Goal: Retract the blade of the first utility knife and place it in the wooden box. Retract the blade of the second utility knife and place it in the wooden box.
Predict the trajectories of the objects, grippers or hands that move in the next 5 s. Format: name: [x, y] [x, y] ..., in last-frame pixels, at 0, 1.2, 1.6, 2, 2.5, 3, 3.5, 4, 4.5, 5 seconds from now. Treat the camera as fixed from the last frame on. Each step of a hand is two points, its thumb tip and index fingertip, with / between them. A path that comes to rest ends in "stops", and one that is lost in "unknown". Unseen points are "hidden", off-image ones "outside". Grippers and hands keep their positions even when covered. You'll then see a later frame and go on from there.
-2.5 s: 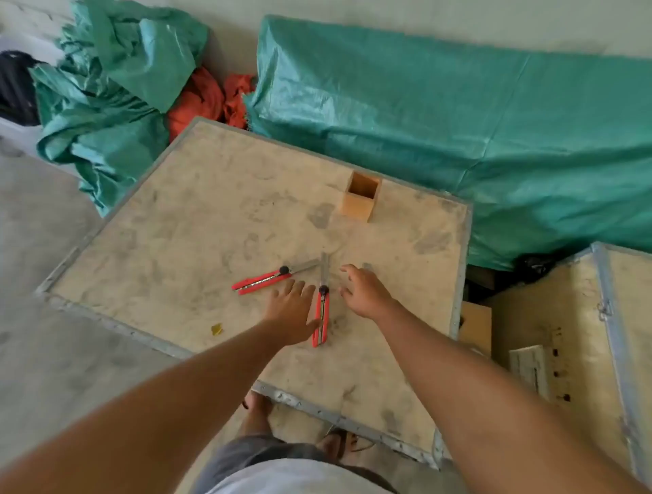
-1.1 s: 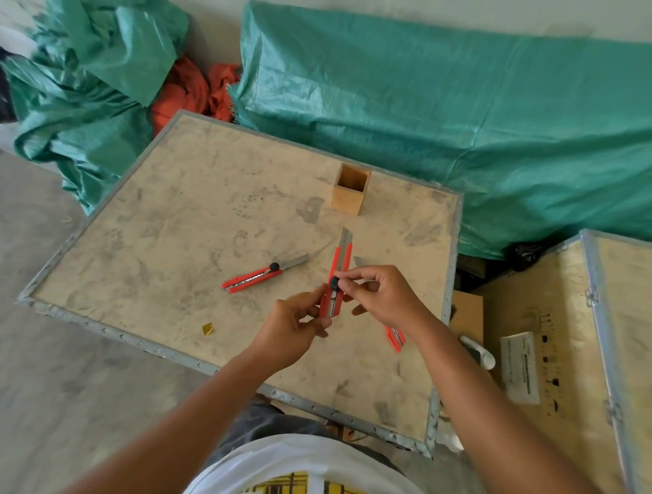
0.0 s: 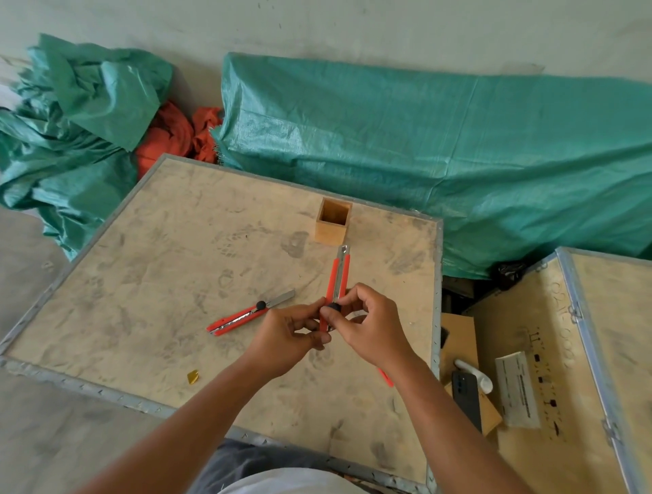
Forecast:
red utility knife: [337, 285] [343, 211] stops
red utility knife: [247, 314] [247, 314] [247, 314] [247, 314] [250, 315] [287, 285] [323, 268] [337, 259] [339, 252] [347, 195]
left hand: [325, 338]/[330, 301] [324, 221]/[319, 207] [303, 235]/[299, 228] [243, 303]/[239, 291] [237, 327]/[242, 315] [272, 314]/[274, 285] [314, 313]/[317, 278] [322, 309]/[327, 274] [325, 300]/[329, 266] [333, 233]/[333, 205]
right hand: [327, 311]/[339, 308] [351, 215]/[347, 204] [327, 238]/[329, 229] [267, 297]/[269, 290] [260, 303]/[265, 300] [299, 259]/[300, 251] [323, 292]/[315, 278] [328, 284]/[337, 278] [337, 261]/[338, 258] [352, 202]/[348, 188]

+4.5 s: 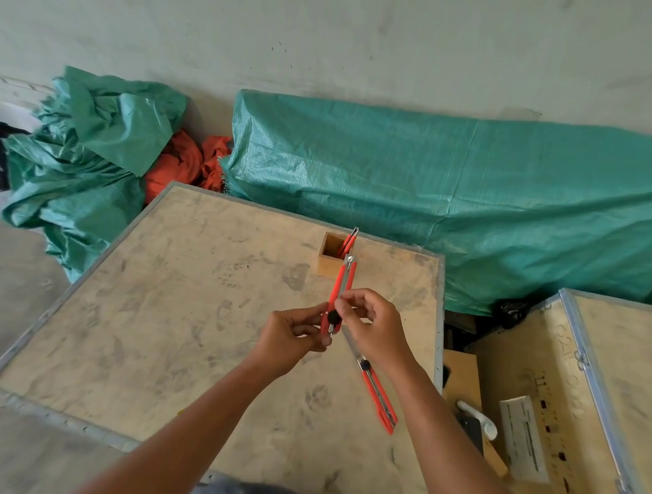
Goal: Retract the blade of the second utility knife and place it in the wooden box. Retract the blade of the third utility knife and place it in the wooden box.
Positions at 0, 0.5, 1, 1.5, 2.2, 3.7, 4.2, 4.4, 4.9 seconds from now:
red utility knife: [340, 293] [350, 235] [343, 237] stops
red utility knife: [373, 385] [373, 385] [373, 385] [373, 385] [373, 385] [307, 307] [298, 296] [311, 298] [353, 300]
left hand: [324, 343]/[330, 307] [335, 271]/[336, 242] [326, 258]/[323, 242] [329, 258]/[320, 241] [374, 397]/[361, 377] [282, 347]/[291, 324] [272, 338]/[282, 313] [285, 345]/[296, 318] [333, 343]/[342, 316]
right hand: [338, 303]/[340, 299] [355, 241]/[351, 226] [347, 245]/[343, 234] [353, 254]/[348, 241] [380, 356]/[369, 345] [298, 332]/[294, 316] [282, 324]/[286, 309] [294, 329]/[304, 320] [349, 311]/[352, 312]

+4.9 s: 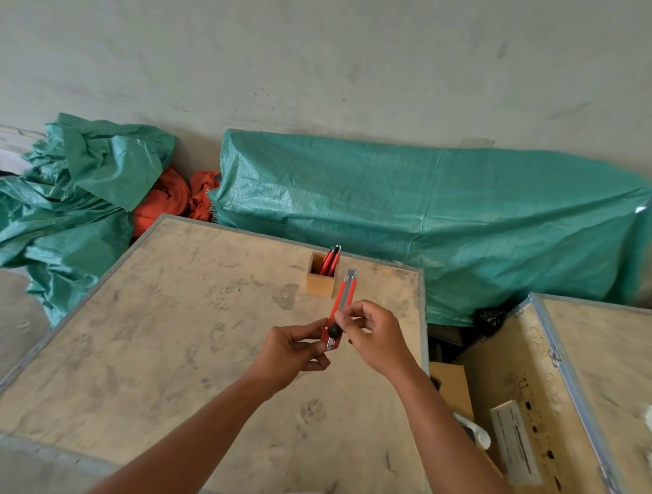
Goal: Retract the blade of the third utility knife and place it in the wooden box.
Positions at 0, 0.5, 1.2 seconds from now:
red utility knife: [340, 308] [341, 255] [333, 260]
left hand: [325, 346]/[331, 321] [319, 284]/[325, 265] [318, 278]/[309, 261]
right hand: [337, 316]/[339, 317] [344, 256]/[341, 244] [331, 268]/[331, 260]

